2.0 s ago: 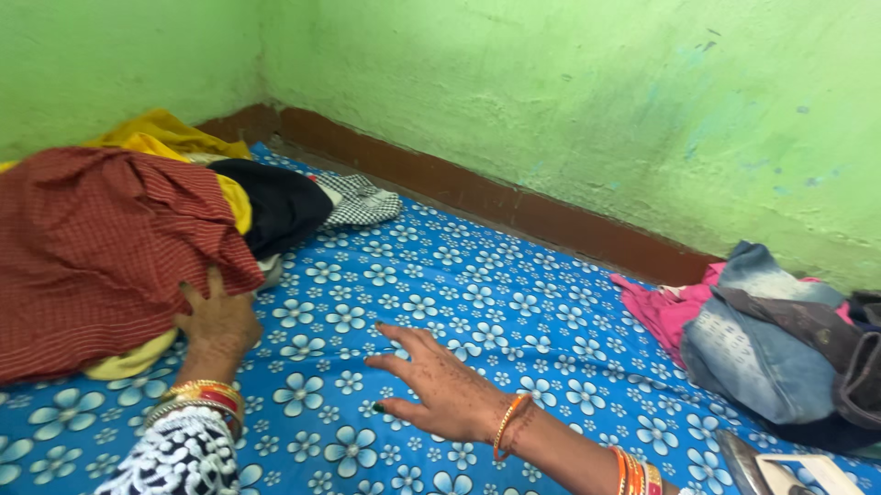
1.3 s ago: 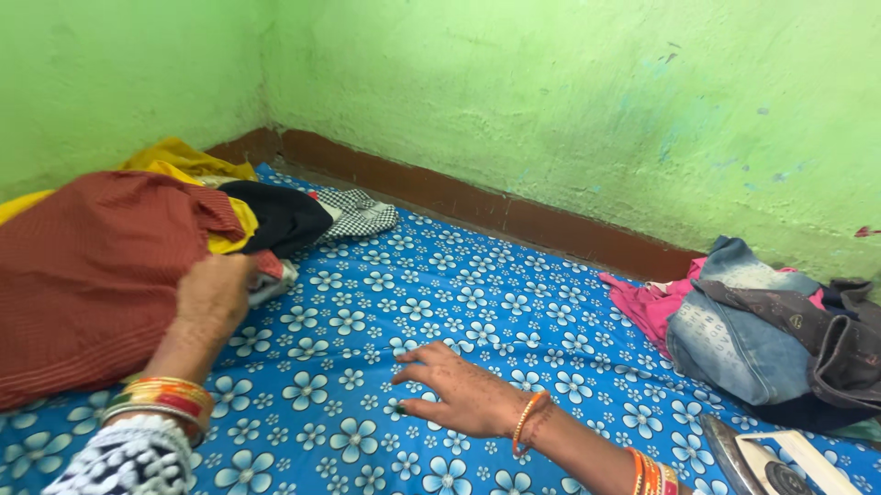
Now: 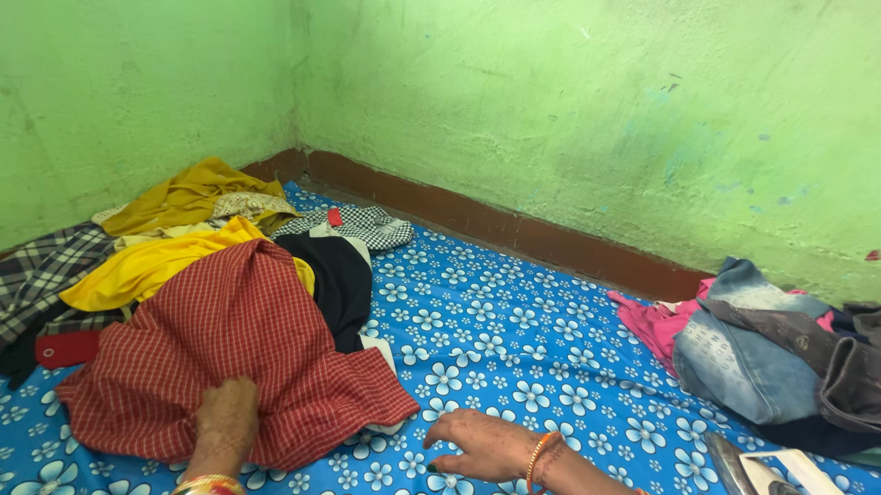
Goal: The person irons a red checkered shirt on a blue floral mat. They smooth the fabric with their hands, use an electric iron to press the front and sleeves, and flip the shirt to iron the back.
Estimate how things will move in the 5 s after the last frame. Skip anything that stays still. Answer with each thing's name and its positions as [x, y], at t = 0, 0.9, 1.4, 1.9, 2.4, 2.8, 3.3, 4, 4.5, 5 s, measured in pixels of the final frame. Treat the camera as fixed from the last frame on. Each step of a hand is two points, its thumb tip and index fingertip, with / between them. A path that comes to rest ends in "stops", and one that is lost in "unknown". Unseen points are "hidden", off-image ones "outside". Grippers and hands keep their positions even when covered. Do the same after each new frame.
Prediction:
red checkered shirt: [234, 351] [511, 364] [573, 468] [551, 454] [556, 446] [539, 476] [546, 488] outside [561, 477] [572, 442]
left hand: [247, 406]/[245, 391] [551, 153]/[538, 158] [552, 374]/[521, 337] [526, 450]/[508, 386] [504, 407]/[504, 401] [518, 400]/[530, 387] [569, 406]/[537, 369] [536, 390]/[529, 382] [552, 391]/[555, 373] [609, 278]/[592, 284]
right hand: [437, 467]/[430, 451] [526, 305]/[531, 257] [604, 407]/[614, 393] [574, 427]/[609, 397] [519, 458]/[508, 437] [582, 449]/[573, 389] [622, 386]/[607, 387] [569, 458]/[553, 379] [641, 362]/[641, 355] [653, 416]/[639, 340]

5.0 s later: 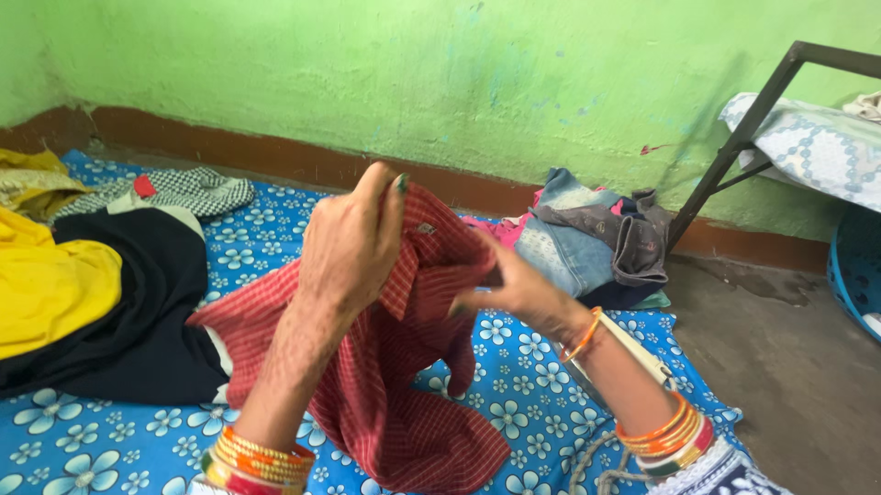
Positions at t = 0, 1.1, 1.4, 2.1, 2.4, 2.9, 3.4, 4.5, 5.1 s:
red checkered shirt: [392, 344] [441, 225] [443, 206] [423, 275] [443, 313] [410, 330] [385, 324] [376, 385] [377, 384]
left hand: [401, 184]/[389, 193] outside outside [293, 1]/[298, 26] [278, 26]/[385, 30] [340, 160]/[329, 145] [263, 195]/[265, 154] [290, 438]/[233, 417] [293, 390]/[233, 351]
right hand: [462, 303]/[448, 241] [626, 78]/[590, 60] [637, 8]/outside [630, 91]/[588, 75] [742, 112]/[683, 100] [532, 169]/[530, 170] [498, 186]/[504, 159] [512, 400]/[526, 395] [471, 331]/[469, 327]

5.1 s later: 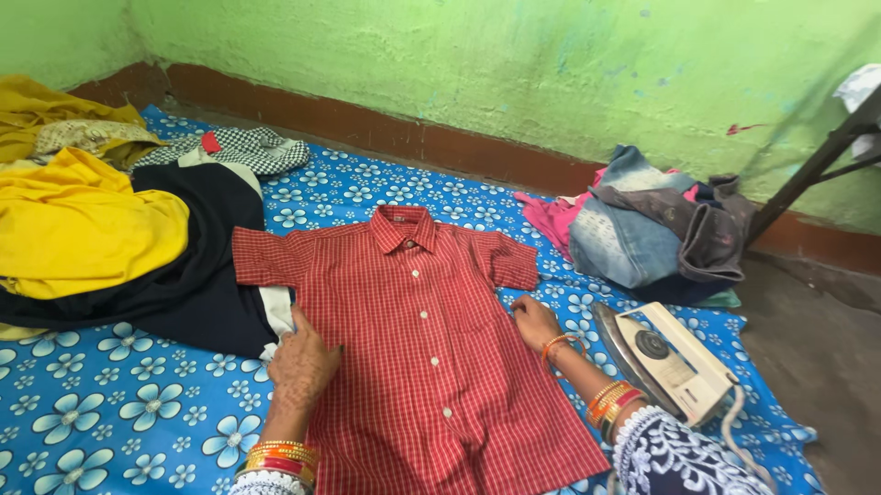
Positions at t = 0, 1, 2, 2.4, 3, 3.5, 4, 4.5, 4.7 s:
red checkered shirt: [420, 351] [433, 346] [438, 354] [430, 352] stops
cream electric iron: [665, 360] [665, 360] [665, 360] [665, 360] [652, 361] [555, 364] [515, 413] [517, 412] [519, 393]
left hand: [341, 347]/[289, 304] [326, 326]/[329, 290] [425, 349]/[406, 318] [416, 352]/[397, 322] stops
right hand: [517, 309]/[515, 305] [498, 310]/[513, 286] [490, 371]/[504, 335] [518, 388]/[527, 360] [655, 344]/[681, 329] [556, 330]/[568, 312] [511, 377]/[526, 368] [513, 380]/[526, 372] [514, 360]/[523, 353]

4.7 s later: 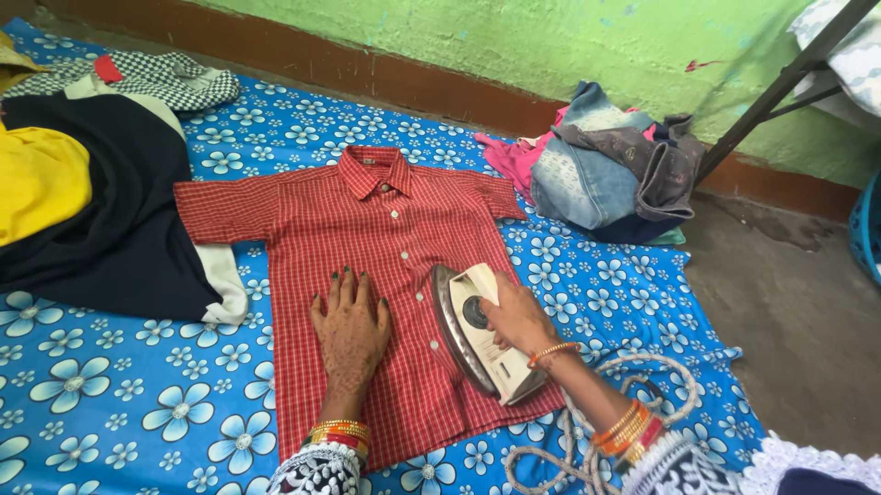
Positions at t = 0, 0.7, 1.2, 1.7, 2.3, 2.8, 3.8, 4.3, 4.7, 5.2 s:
cream electric iron: [486, 333] [521, 328] [544, 321] [538, 324] [545, 324] [541, 328] [520, 343] [506, 350] [484, 350] [483, 334]
left hand: [381, 303]/[360, 276] [445, 326]/[424, 288] [439, 322]/[423, 287] [435, 320]/[418, 285] [435, 318]/[419, 286] [435, 316]/[419, 286] [428, 316]/[416, 288] [427, 316]/[414, 286] [421, 314]/[409, 286] [388, 300]/[376, 275]
right hand: [482, 302]/[489, 294] [516, 296]/[531, 288] [542, 289]/[555, 282] [535, 289]/[553, 276] [540, 288]/[559, 277] [540, 294]/[558, 283] [518, 311]/[535, 299] [504, 318]/[519, 305] [485, 321]/[497, 309] [481, 304]/[494, 294]

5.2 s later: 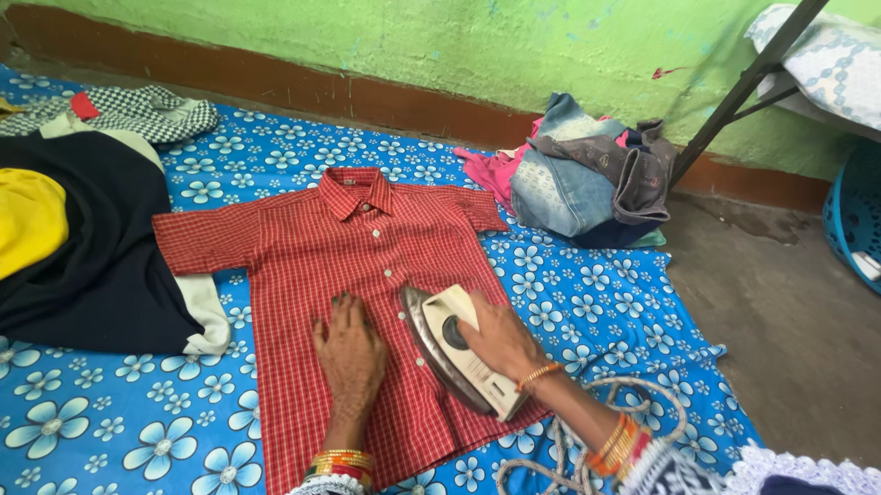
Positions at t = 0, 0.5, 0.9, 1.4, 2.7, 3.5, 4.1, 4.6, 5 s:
cream electric iron: [464, 351] [452, 341] [449, 362] [461, 361] [373, 382] [317, 415] [338, 370] [340, 365] [332, 364]
left hand: [368, 323]/[355, 298] [353, 322]/[327, 292] [295, 323]/[248, 308] [273, 307]/[264, 301] [295, 394]/[233, 325] [222, 351]/[201, 323] [215, 331]/[161, 305] [275, 371]/[229, 329] [255, 355]/[222, 319]
right hand: [460, 321]/[472, 310] [447, 312]/[457, 298] [445, 337]/[454, 321] [461, 337]/[463, 324] [355, 350]/[372, 331] [286, 383]/[305, 361] [316, 337]/[334, 320] [324, 332]/[342, 321] [320, 332]/[332, 322]

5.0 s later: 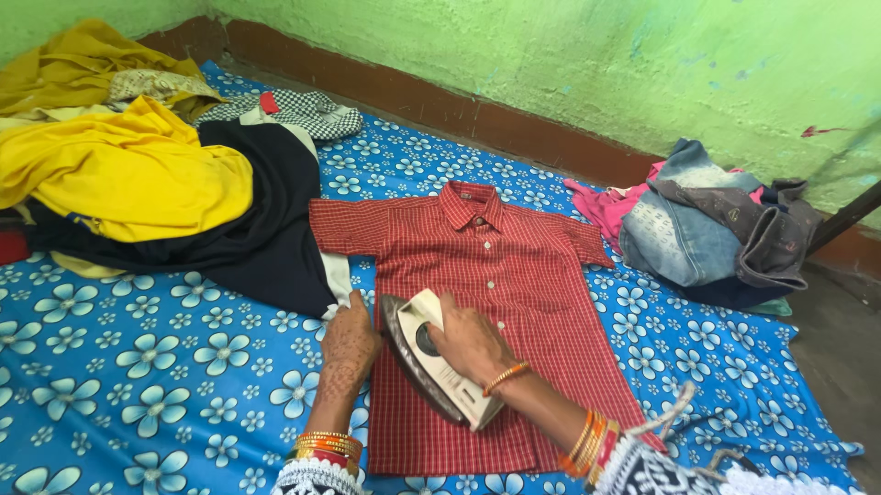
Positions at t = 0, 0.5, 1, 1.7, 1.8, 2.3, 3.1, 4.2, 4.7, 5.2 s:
cream electric iron: [440, 359] [440, 338] [447, 304] [445, 314] [445, 322] [461, 317] [470, 336] [494, 324] [548, 302] [525, 313]
left hand: [371, 333]/[352, 296] [374, 329]/[356, 289] [373, 332]/[352, 287] [374, 342]/[377, 288] [375, 341]/[391, 300] [372, 344]/[377, 298] [390, 328]/[387, 294] [432, 321]/[419, 288] [382, 320]/[368, 278] [470, 334]/[454, 296]
right hand: [436, 326]/[446, 320] [432, 306]/[448, 300] [442, 281]/[453, 281] [437, 283]/[451, 276] [436, 290]/[450, 280] [454, 286]/[468, 280] [464, 314]/[461, 311] [492, 295]/[491, 281] [543, 280]/[547, 273] [522, 287]/[525, 282]

